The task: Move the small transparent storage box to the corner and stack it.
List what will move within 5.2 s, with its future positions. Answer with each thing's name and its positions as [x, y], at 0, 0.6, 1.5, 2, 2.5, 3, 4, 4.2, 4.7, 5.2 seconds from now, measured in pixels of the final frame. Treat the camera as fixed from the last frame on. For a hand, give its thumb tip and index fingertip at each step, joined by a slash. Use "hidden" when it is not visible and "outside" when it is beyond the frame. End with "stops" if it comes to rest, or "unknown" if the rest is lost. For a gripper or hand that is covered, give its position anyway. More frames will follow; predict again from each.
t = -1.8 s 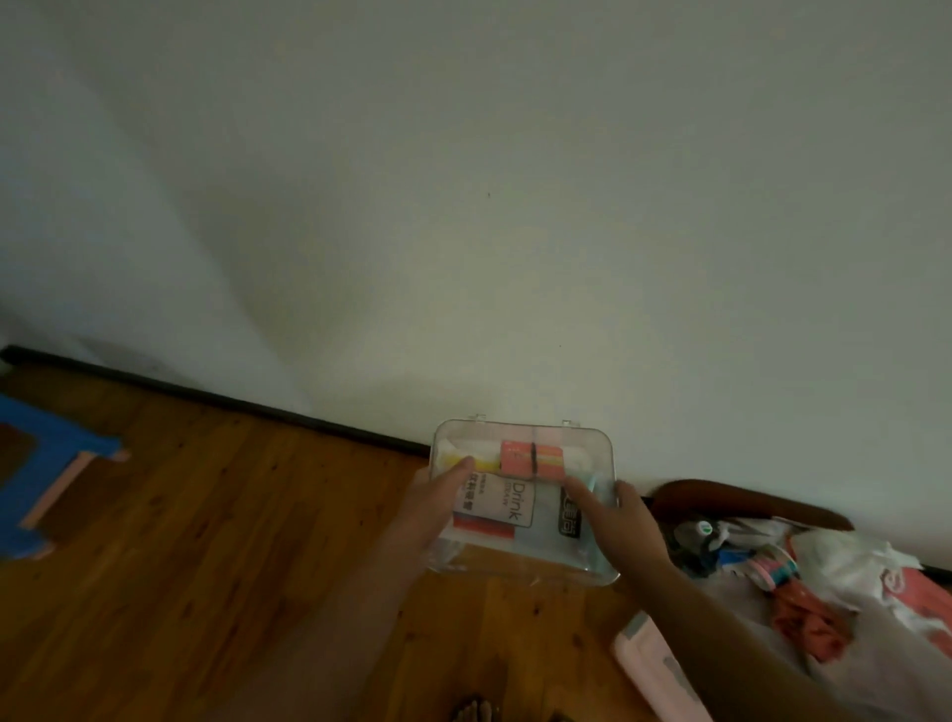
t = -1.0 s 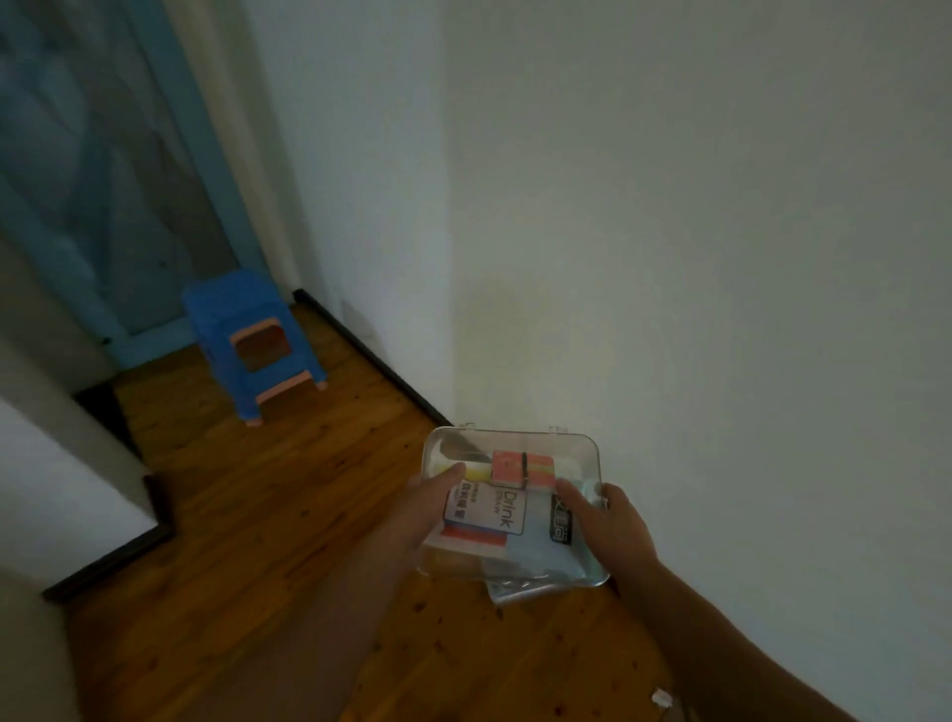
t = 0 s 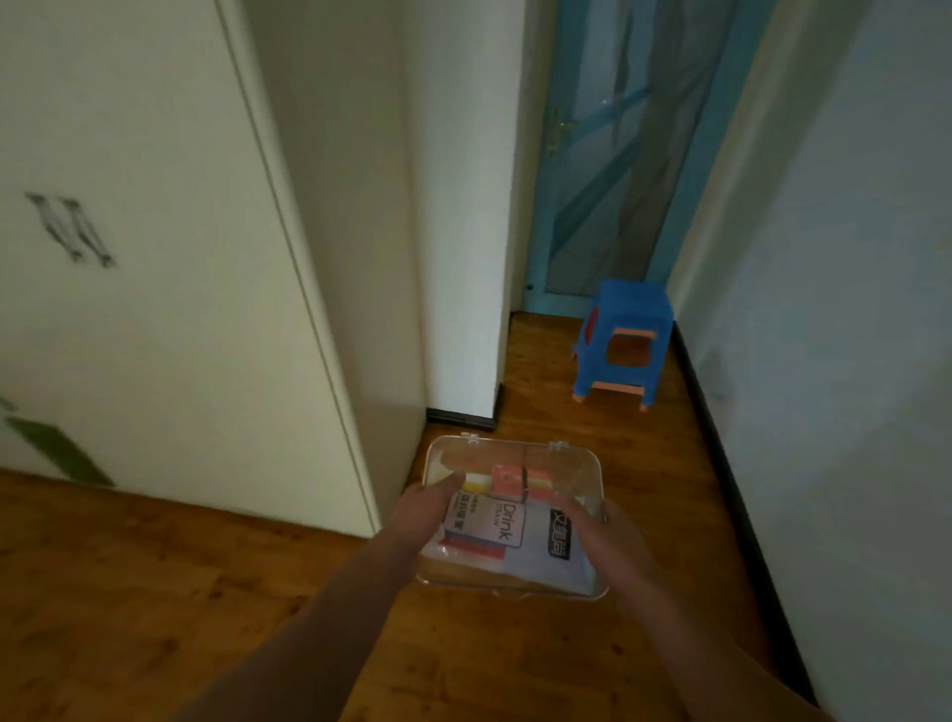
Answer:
small transparent storage box with packets inside: [512, 515] [243, 508] [60, 492] outside outside outside outside outside outside outside
left hand: [465, 473]/[463, 495] [169, 489]/[184, 507] outside outside outside outside outside outside outside outside
right hand: [560, 485]/[569, 499] [279, 466]/[307, 467] [90, 437]/[130, 435] outside outside outside outside outside outside outside

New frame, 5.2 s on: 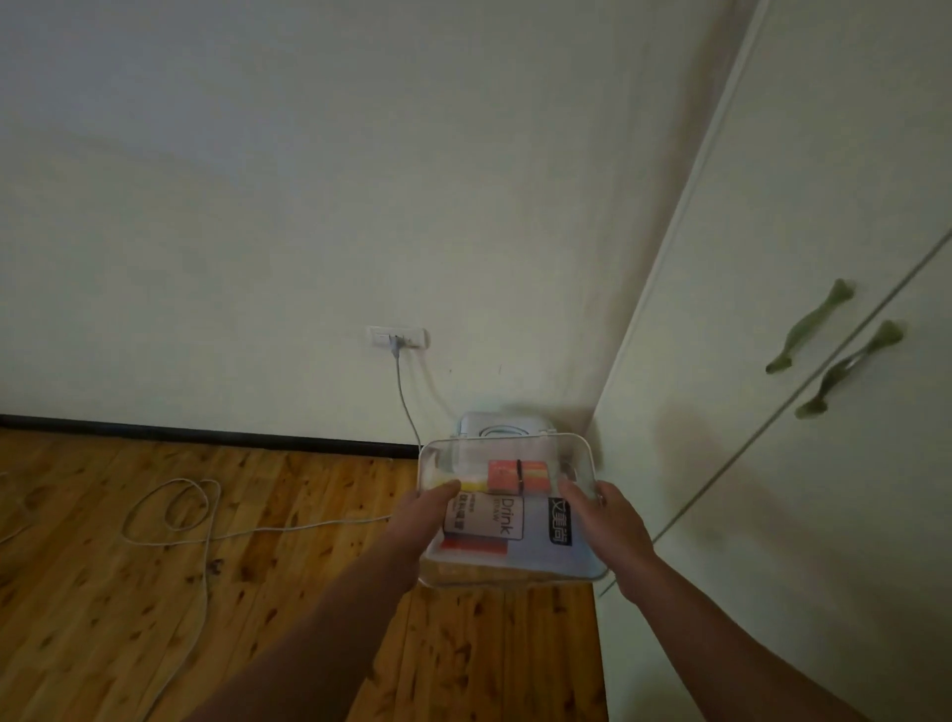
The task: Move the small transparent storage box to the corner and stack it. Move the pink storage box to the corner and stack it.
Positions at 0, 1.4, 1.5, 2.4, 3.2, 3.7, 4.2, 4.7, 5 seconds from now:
small transparent storage box with packets inside: [510, 509] [509, 435] [509, 441] [507, 459] [507, 453] [507, 437] stops
left hand: [459, 486]/[458, 497] [471, 362]/[476, 377] [472, 370]/[482, 384] [470, 398]/[478, 405] [466, 393]/[473, 399] [469, 359]/[474, 371] [490, 301]/[481, 307] [512, 270]/[506, 272] [538, 262]/[533, 266]
right hand: [560, 476]/[574, 484] [537, 367]/[542, 377] [539, 376]/[543, 384] [533, 405]/[536, 413] [541, 402]/[541, 411] [536, 376]/[539, 377] [529, 317]/[541, 323] [541, 284]/[558, 290] [563, 277]/[582, 282]

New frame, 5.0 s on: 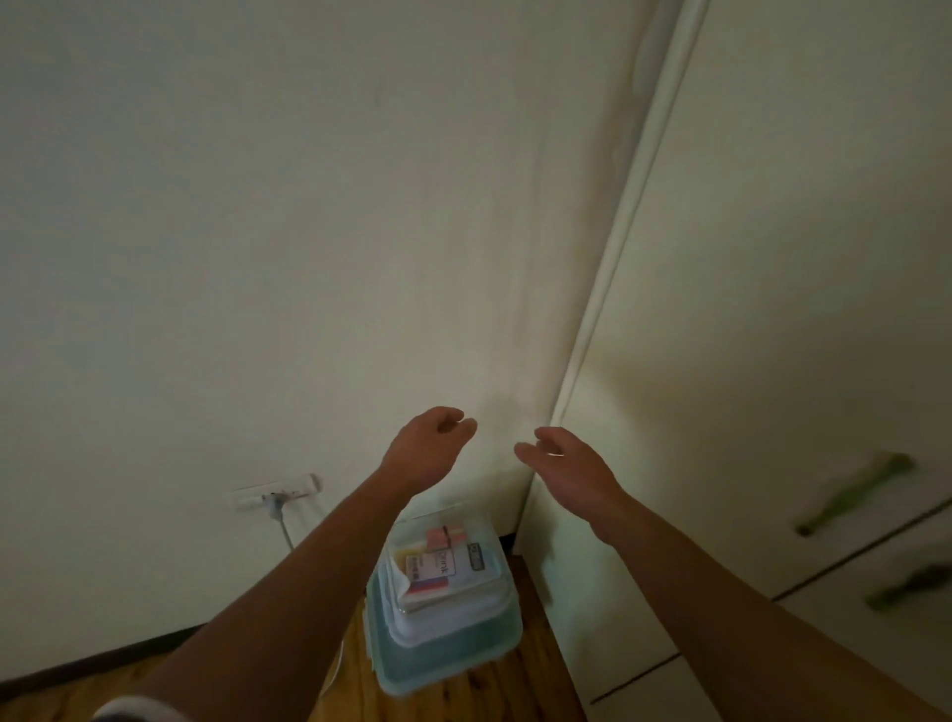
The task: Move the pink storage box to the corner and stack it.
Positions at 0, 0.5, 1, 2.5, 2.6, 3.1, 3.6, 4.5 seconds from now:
left hand: [474, 417]/[462, 411] [643, 506]/[623, 489] [814, 608]/[785, 581] unknown
right hand: [517, 439]/[533, 425] [667, 540]/[665, 509] [841, 668]/[830, 632] unknown

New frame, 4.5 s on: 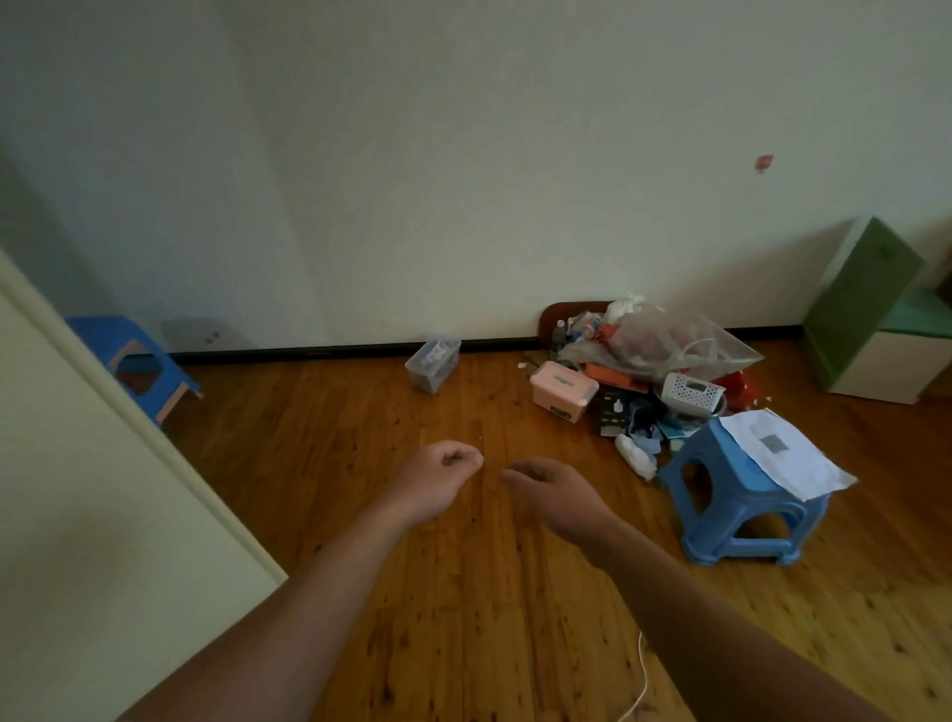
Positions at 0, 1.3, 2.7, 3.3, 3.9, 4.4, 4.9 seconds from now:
left hand: [480, 449]/[481, 446] [535, 264]/[537, 270] [556, 276]/[557, 283] [558, 324]/[554, 323] [563, 361]/[556, 350] [559, 376]/[551, 360] [558, 379]/[548, 361]
right hand: [497, 466]/[499, 460] [554, 273]/[556, 281] [592, 284]/[597, 296] [591, 336]/[605, 343] [579, 364]/[596, 367] [573, 377]/[591, 378] [571, 385]/[591, 382]

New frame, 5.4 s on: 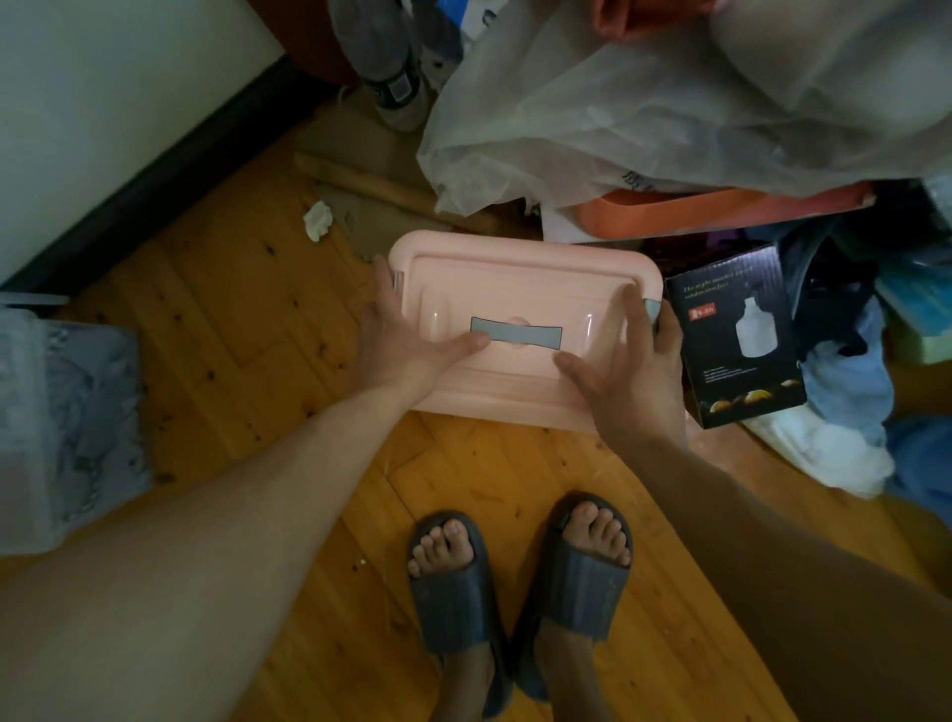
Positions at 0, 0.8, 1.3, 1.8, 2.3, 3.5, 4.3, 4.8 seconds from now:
pink storage box with grey handle: [522, 333] [446, 341] [169, 328] hidden hidden hidden hidden hidden
left hand: [488, 332]/[378, 256] [398, 342]/[221, 248] [94, 349]/outside unknown
right hand: [557, 349]/[635, 283] [514, 357]/[613, 240] [329, 347]/[515, 64] unknown

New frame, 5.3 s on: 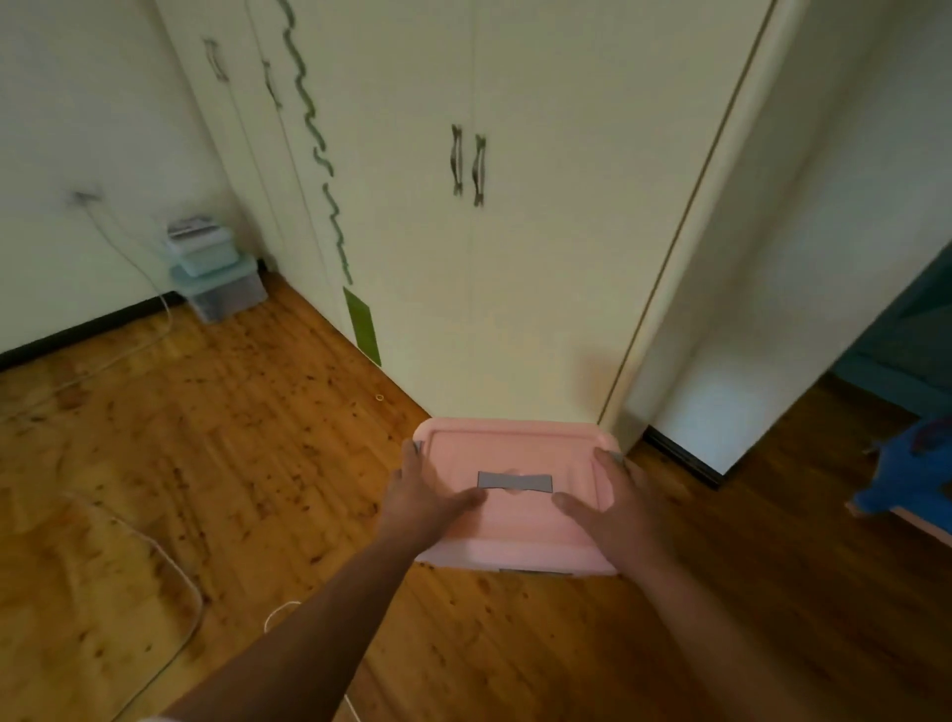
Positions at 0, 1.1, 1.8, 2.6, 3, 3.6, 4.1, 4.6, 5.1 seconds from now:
pink storage box with grey handle: [516, 493] [287, 337] [233, 270] [169, 216] [181, 189] [178, 167] [146, 145] [140, 135] [149, 127]
left hand: [486, 487]/[411, 436] [257, 338]/[193, 341] [205, 271]/[151, 279] [114, 214]/[84, 216] [134, 183]/[110, 185] [136, 162]/[114, 164] [106, 140]/[91, 143] [102, 128]/[87, 133] [116, 123]/[100, 129]
right hand: [555, 488]/[598, 443] [309, 316]/[337, 283] [251, 251]/[270, 228] [202, 186]/[206, 181] [210, 163]/[211, 160] [204, 144]/[205, 143] [172, 125]/[176, 124] [165, 117]/[167, 117] [170, 110]/[171, 109]

